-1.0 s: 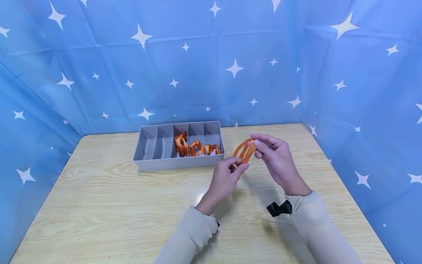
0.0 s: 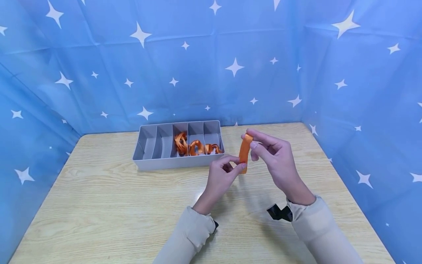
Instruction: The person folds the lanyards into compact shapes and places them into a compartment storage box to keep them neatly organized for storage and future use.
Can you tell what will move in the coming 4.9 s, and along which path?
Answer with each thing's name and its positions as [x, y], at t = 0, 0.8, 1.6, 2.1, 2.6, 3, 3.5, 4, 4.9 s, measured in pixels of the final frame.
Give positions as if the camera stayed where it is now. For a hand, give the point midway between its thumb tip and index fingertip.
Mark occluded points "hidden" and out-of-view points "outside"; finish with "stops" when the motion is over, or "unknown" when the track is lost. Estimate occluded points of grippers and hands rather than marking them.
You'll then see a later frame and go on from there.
orange lanyard with white clip: [245, 152] [239, 155] [236, 156] [235, 156] [230, 154] [226, 152] [228, 154] [232, 156] [236, 163]
left hand: [250, 163] [244, 154] [243, 155] [241, 157] [231, 148] [224, 139] [227, 137] [235, 142] [243, 150]
right hand: [255, 138] [250, 143] [247, 148] [247, 151] [246, 155] [245, 157] [244, 160] [244, 162] [236, 179]

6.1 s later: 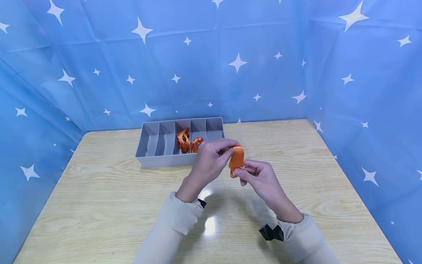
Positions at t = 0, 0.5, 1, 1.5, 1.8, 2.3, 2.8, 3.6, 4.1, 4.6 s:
orange lanyard with white clip: [237, 160] [238, 157] [236, 156] [235, 157] [235, 155] [234, 153] [229, 155] [230, 161] [233, 164] [239, 162]
left hand: [243, 147] [243, 147] [241, 146] [242, 145] [241, 145] [239, 144] [233, 139] [231, 144] [236, 149] [238, 156]
right hand: [239, 169] [239, 167] [240, 163] [237, 167] [234, 165] [230, 162] [228, 171] [232, 177] [234, 175] [240, 164]

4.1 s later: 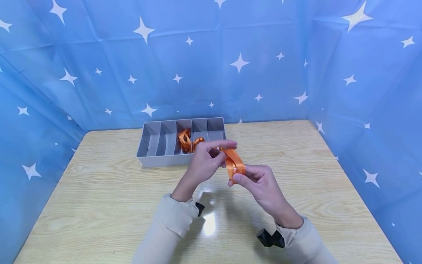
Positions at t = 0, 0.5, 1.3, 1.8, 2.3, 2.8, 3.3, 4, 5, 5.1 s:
orange lanyard with white clip: [235, 164] [241, 162] [240, 157] [236, 158] [234, 157] [231, 158] [233, 158] [232, 158] [186, 136] [179, 136]
left hand: [237, 149] [240, 156] [240, 161] [237, 166] [238, 163] [236, 161] [236, 162] [237, 160] [190, 140] [184, 138]
right hand: [236, 176] [242, 165] [240, 160] [237, 164] [235, 164] [237, 163] [240, 161] [241, 161] [231, 145] [230, 145]

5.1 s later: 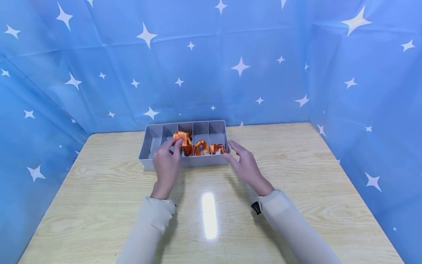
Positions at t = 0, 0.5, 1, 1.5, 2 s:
orange lanyard with white clip: [181, 139] [166, 141] [169, 148] stops
left hand: [185, 140] [170, 145] [173, 148] [175, 148] [176, 145]

